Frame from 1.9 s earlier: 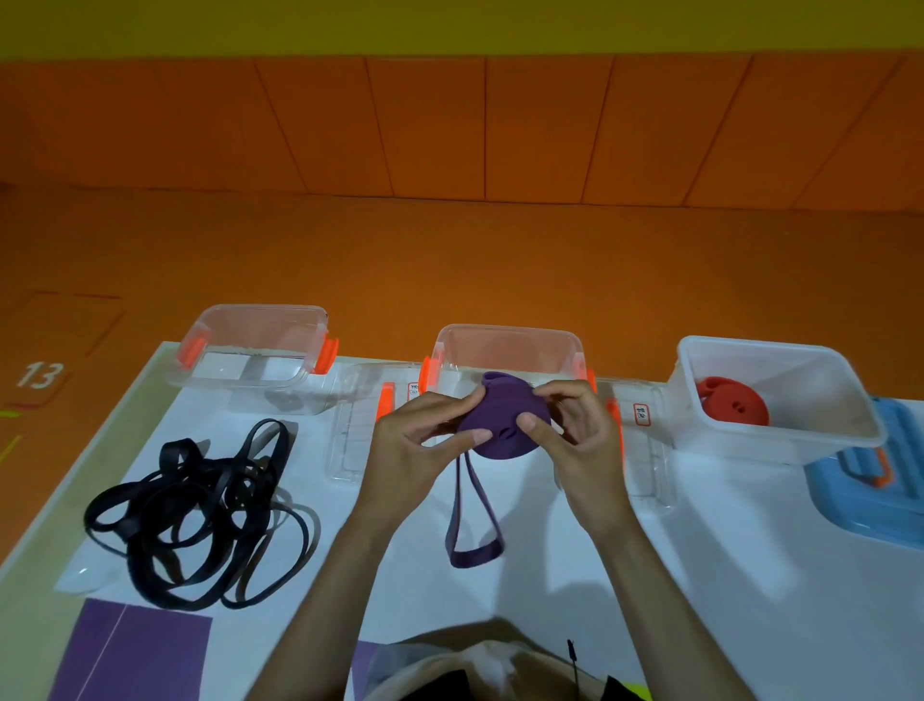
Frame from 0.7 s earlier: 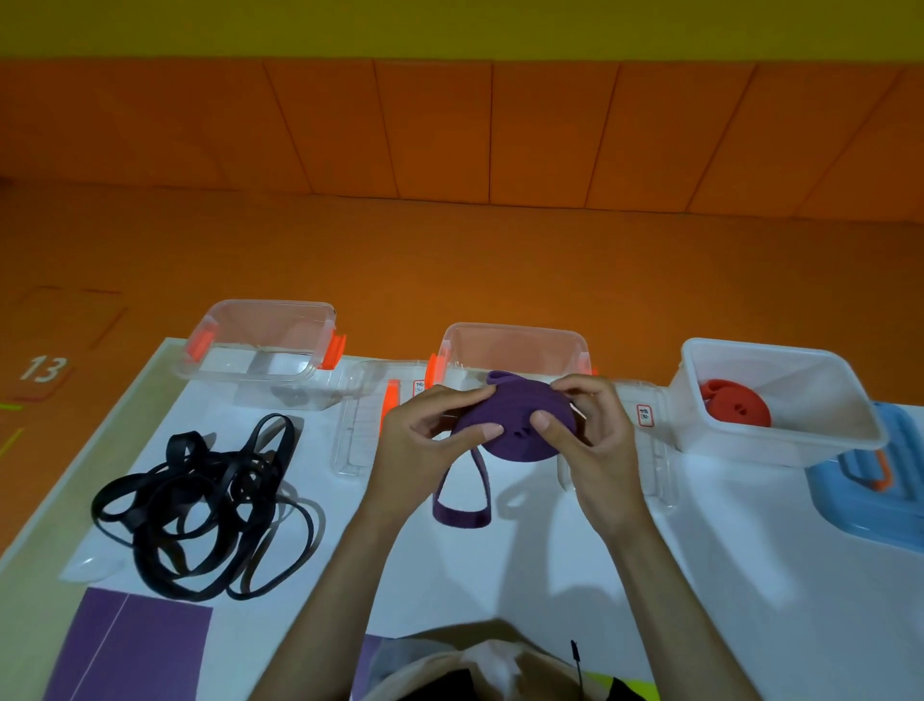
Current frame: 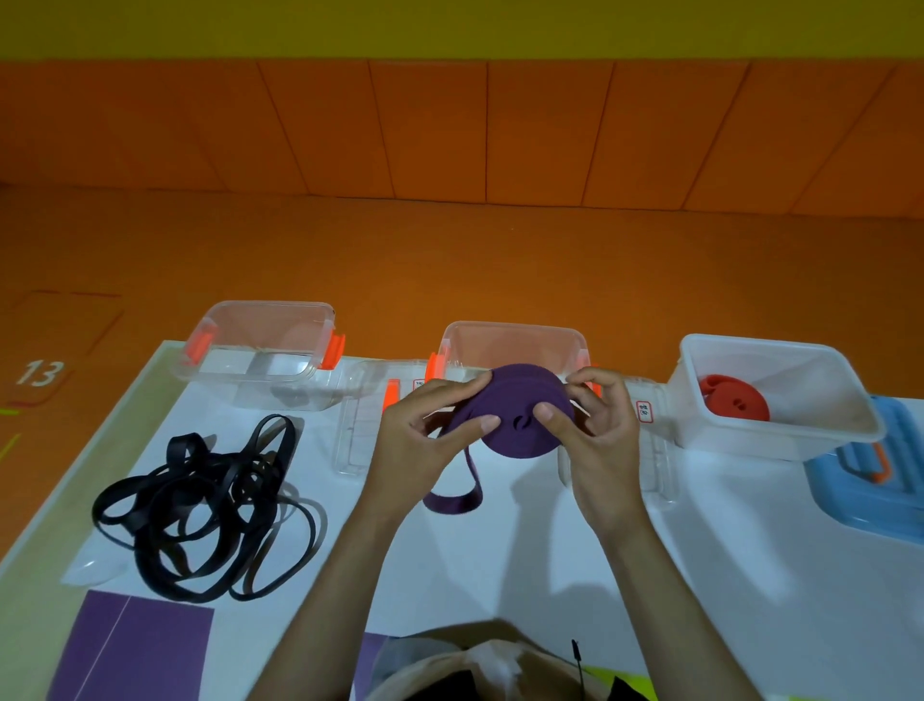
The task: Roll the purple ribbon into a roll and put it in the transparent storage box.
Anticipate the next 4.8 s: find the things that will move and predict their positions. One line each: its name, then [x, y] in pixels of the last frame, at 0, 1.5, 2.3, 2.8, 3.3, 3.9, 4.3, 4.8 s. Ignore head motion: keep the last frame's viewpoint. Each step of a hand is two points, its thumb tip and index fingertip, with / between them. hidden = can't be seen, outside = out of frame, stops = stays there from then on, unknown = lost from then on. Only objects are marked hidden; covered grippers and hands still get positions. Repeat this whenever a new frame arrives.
purple ribbon: [517, 411] [526, 444] [517, 450] [521, 451] [509, 442] [451, 469] [405, 483] [436, 447]
left hand: [494, 418]/[485, 370] [507, 434]/[497, 400] [498, 434]/[490, 405] [495, 443]/[494, 403] [482, 432]/[481, 388] [425, 436]/[416, 419] [375, 449]/[367, 436] [394, 443]/[381, 413]
right hand: [536, 402]/[564, 377] [530, 420]/[544, 390] [517, 418]/[520, 404] [527, 413]/[525, 399] [512, 413]/[536, 399] [445, 427]/[466, 418] [402, 436]/[417, 428] [450, 407]/[456, 401]

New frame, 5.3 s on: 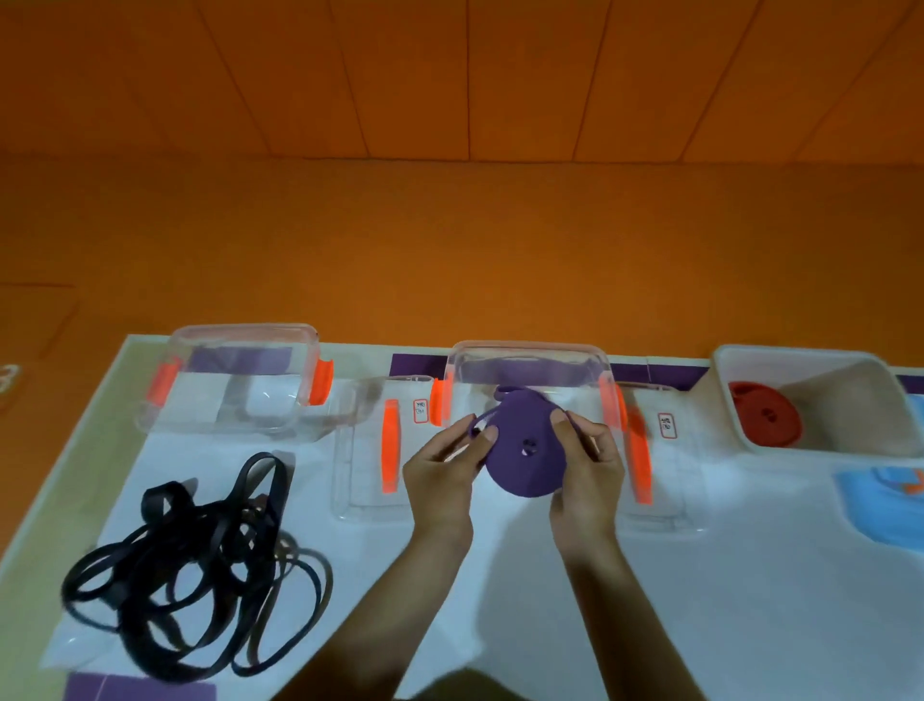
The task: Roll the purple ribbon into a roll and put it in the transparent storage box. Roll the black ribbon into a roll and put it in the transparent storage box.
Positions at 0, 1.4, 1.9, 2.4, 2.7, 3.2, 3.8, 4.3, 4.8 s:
purple ribbon: [525, 444] [523, 411] stops
black ribbon: [199, 555] [199, 555] [199, 555] [205, 548] [235, 538] [225, 543] [237, 544] [234, 542] [219, 538]
left hand: [492, 431]/[473, 417] [506, 390]/[495, 388] [421, 468]/[427, 460] [223, 556]/[238, 557] [160, 589]/[179, 577] [200, 582]/[209, 518] [169, 533]/[172, 495] [118, 526]/[121, 498] [61, 502]/[52, 494]
right hand: [553, 420]/[562, 414] [542, 400]/[549, 388] [479, 460]/[475, 453] [317, 566]/[321, 555] [231, 576]/[251, 557] [222, 539]/[234, 531] [259, 543]/[259, 525] [292, 535]/[292, 517] [312, 496]/[300, 484]

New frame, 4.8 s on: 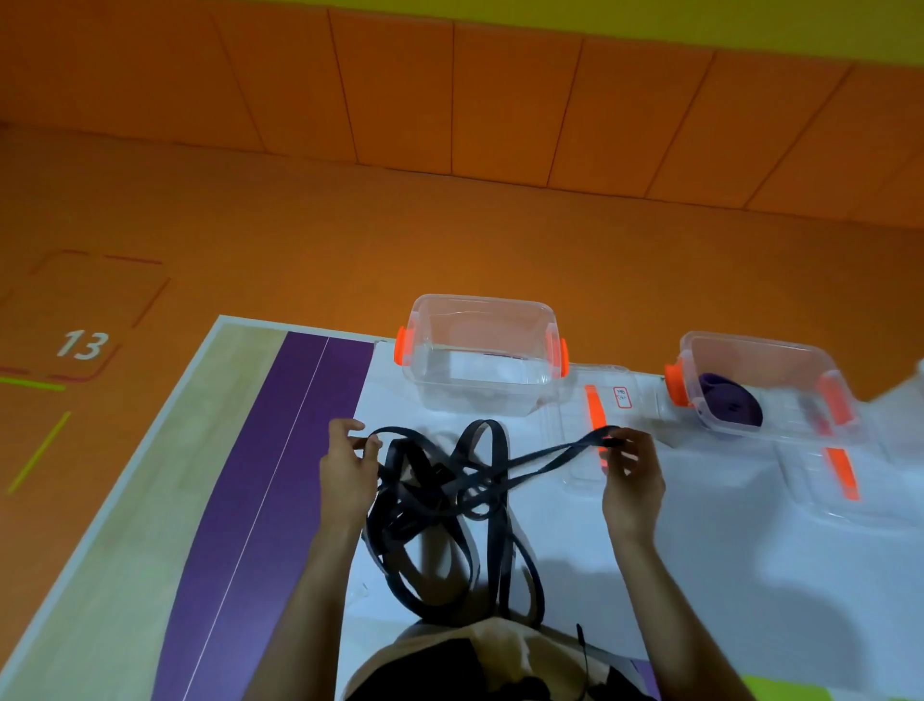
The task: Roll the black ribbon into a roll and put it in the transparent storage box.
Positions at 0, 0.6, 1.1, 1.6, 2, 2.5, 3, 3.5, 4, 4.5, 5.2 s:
black ribbon: [450, 499] [457, 501] [491, 511] [499, 500] [498, 500] [500, 496] stops
left hand: [370, 438]/[362, 429] [386, 454]/[371, 442] [565, 452]/[555, 408] [547, 431]/[543, 402] [536, 411]/[539, 396] [543, 403]/[535, 400] [536, 398]/[530, 388] [529, 403]/[531, 379] [540, 400]/[534, 370] [525, 389]/[523, 375] [538, 400]/[534, 381]
right hand: [617, 452]/[611, 439] [590, 441]/[600, 424] [552, 420]/[559, 418] [559, 405]/[563, 402] [555, 400]/[542, 400] [547, 393]/[537, 396] [540, 388]/[521, 392] [542, 386]/[521, 390] [547, 394]/[551, 379] [538, 395]/[548, 392] [551, 386]/[563, 376]

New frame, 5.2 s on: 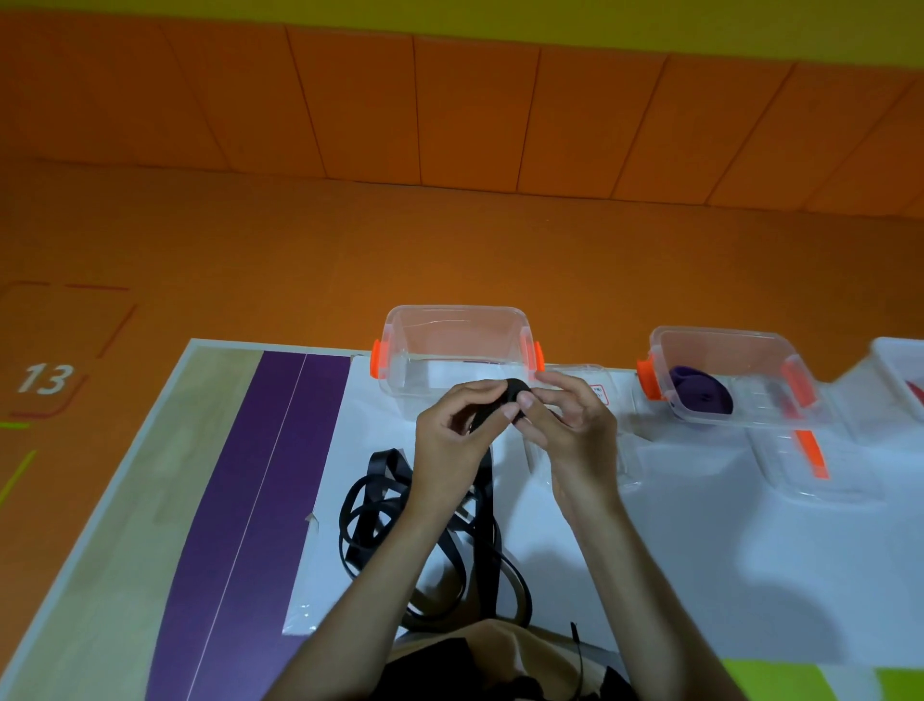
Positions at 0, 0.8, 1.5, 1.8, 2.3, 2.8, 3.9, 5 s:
black ribbon: [484, 496] [482, 477] [478, 475] [479, 481] [477, 483] [477, 489] [471, 494] [461, 490]
left hand: [510, 405]/[505, 387] [505, 401]/[494, 384] [492, 405]/[490, 382] [493, 407]/[488, 382] [501, 412]/[491, 397] [501, 406]/[495, 369] [498, 401]/[486, 368] [480, 409]/[481, 366]
right hand: [522, 391]/[533, 379] [514, 379]/[517, 375] [508, 394]/[511, 383] [509, 396]/[511, 390] [517, 396]/[514, 391] [509, 388]/[522, 369] [499, 398]/[527, 387] [504, 380]/[508, 364]

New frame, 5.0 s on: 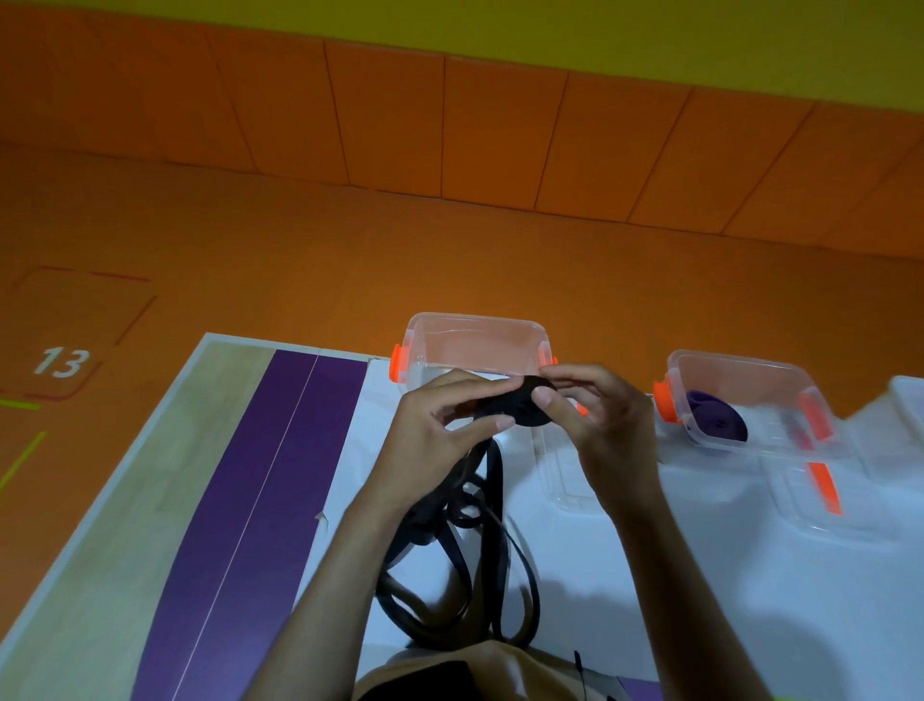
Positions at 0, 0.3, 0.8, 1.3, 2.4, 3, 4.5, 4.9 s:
black ribbon: [488, 494] [487, 496] [489, 497] [490, 504] [488, 510] [498, 515] [482, 543] [459, 531]
left hand: [510, 417]/[513, 374] [514, 412]/[511, 380] [526, 428]/[518, 380] [526, 427]/[519, 379] [508, 426]/[503, 378] [528, 422]/[514, 392] [500, 494]/[496, 465] [436, 476]/[436, 466]
right hand: [536, 389]/[543, 374] [530, 403]/[552, 403] [523, 404]/[537, 383] [524, 419]/[539, 399] [534, 407]/[549, 388] [515, 443]/[539, 450] [510, 478]/[493, 457] [544, 489]/[535, 487]

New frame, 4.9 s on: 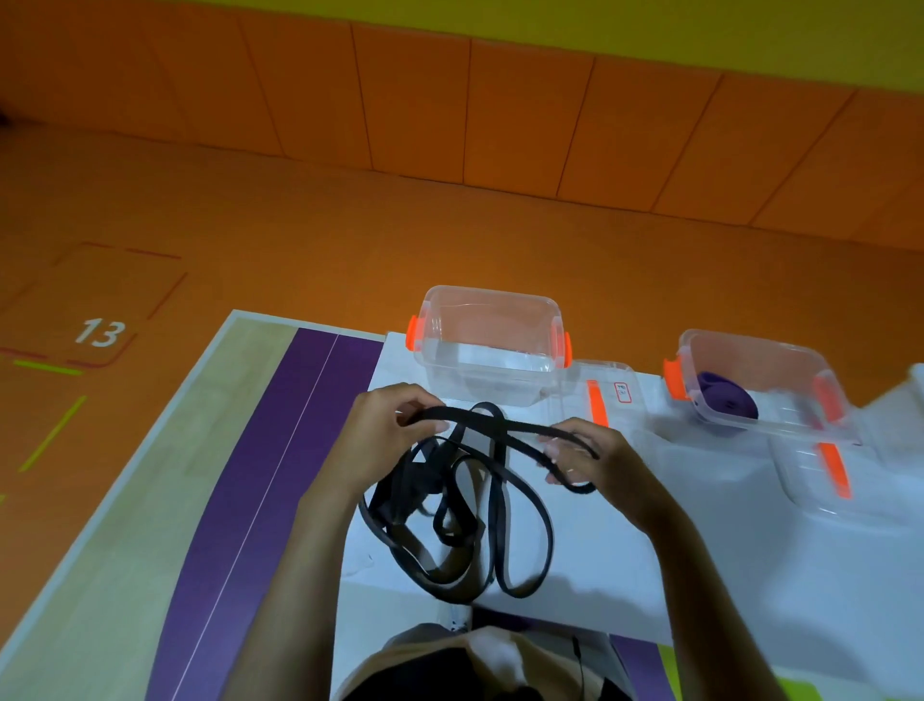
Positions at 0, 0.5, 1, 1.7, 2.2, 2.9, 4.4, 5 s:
black ribbon: [465, 477] [485, 493] [491, 486] [500, 480] [499, 475] stops
left hand: [445, 426]/[445, 416] [517, 447]/[517, 428] [495, 445]/[479, 443] [529, 415]/[531, 394] [533, 397]/[529, 387] [528, 395]/[533, 372] [516, 382]/[521, 364] [531, 398]/[530, 378]
right hand: [547, 443]/[538, 440] [525, 435]/[516, 419] [556, 410]/[554, 409] [559, 397]/[547, 387] [555, 393]/[535, 385] [540, 390]/[529, 383] [533, 388]/[538, 378] [541, 384]/[556, 381]

